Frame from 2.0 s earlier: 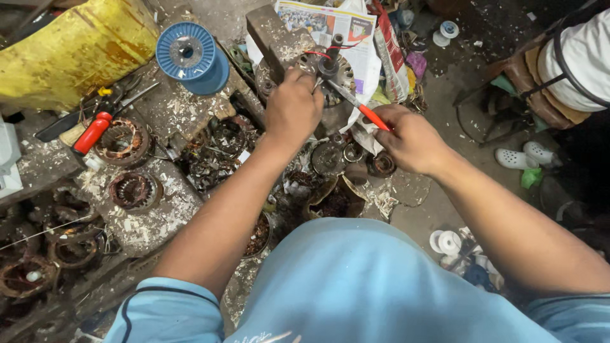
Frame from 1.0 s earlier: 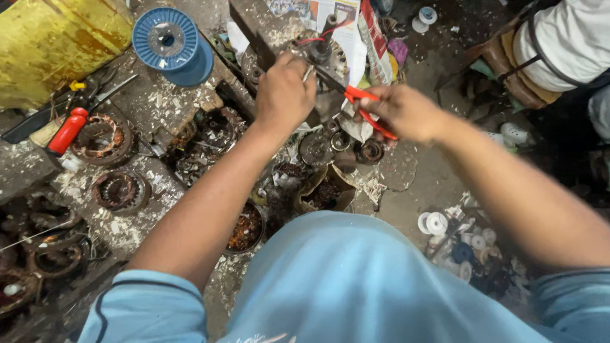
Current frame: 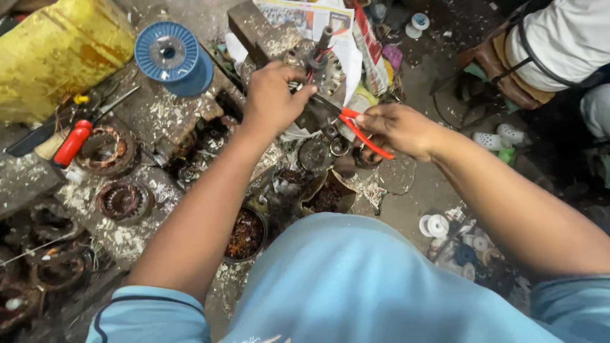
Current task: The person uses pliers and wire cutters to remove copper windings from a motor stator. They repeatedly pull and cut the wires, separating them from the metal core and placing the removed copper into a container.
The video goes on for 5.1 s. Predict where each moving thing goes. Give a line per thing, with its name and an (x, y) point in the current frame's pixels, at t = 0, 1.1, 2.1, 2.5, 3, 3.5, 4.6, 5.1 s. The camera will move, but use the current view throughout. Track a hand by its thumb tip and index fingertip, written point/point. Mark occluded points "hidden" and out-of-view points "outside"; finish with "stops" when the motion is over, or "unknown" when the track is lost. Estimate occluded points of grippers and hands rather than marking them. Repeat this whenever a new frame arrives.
red-handled pliers: (348, 117) (355, 115) (351, 99) (351, 103) (345, 125) (384, 130) (355, 104) (367, 114)
red lead wire: (313, 71) (311, 78) (307, 80) (306, 88) (294, 118) (261, 113) (300, 122) (197, 123)
left hand: (308, 90)/(302, 79) (304, 89)/(300, 81) (300, 93)/(295, 86) (297, 106)/(296, 97) (260, 137)/(250, 132) (255, 149)/(256, 117) (300, 156)/(301, 145) (194, 149)/(196, 137)
right hand: (358, 117)/(356, 134) (369, 131)/(360, 132) (366, 106)/(359, 116) (367, 112)/(365, 121) (366, 130)/(361, 139) (398, 147)/(398, 157) (367, 135)/(373, 132) (382, 143)/(368, 132)

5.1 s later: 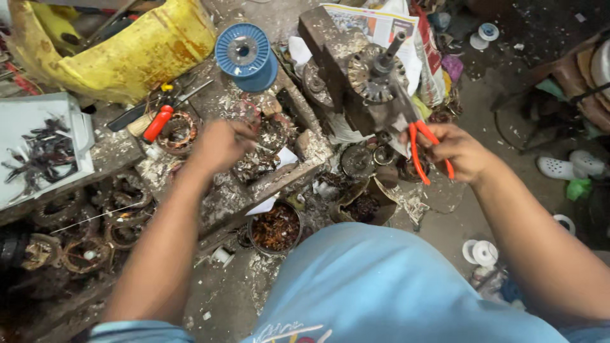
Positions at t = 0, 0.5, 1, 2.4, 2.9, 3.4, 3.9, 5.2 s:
red-handled pliers: (417, 130) (435, 207) hidden (371, 133) (257, 43) (265, 53) (265, 53) hidden
slotted motor stator with shaft: (376, 73) (376, 73) (386, 85) (305, 178) (233, 249) (310, 185) (464, 213) (461, 191)
red lead wire: (255, 122) (234, 116) (213, 110) (213, 110) hidden hidden hidden hidden
left hand: (251, 145)/(254, 134) (247, 113)/(248, 85) (378, 123)/(377, 28) (316, 202)/(264, 154) (260, 254)/(201, 233) (278, 188)/(319, 154) (432, 217)/(426, 207) (422, 176)/(424, 178)
right hand: (434, 158)/(420, 145) (435, 223)/(429, 214) (450, 299)/(448, 298) (409, 161)/(404, 148) (260, 71)/(264, 38) (321, 177)/(308, 156) (465, 205)/(458, 208) (455, 200)/(455, 202)

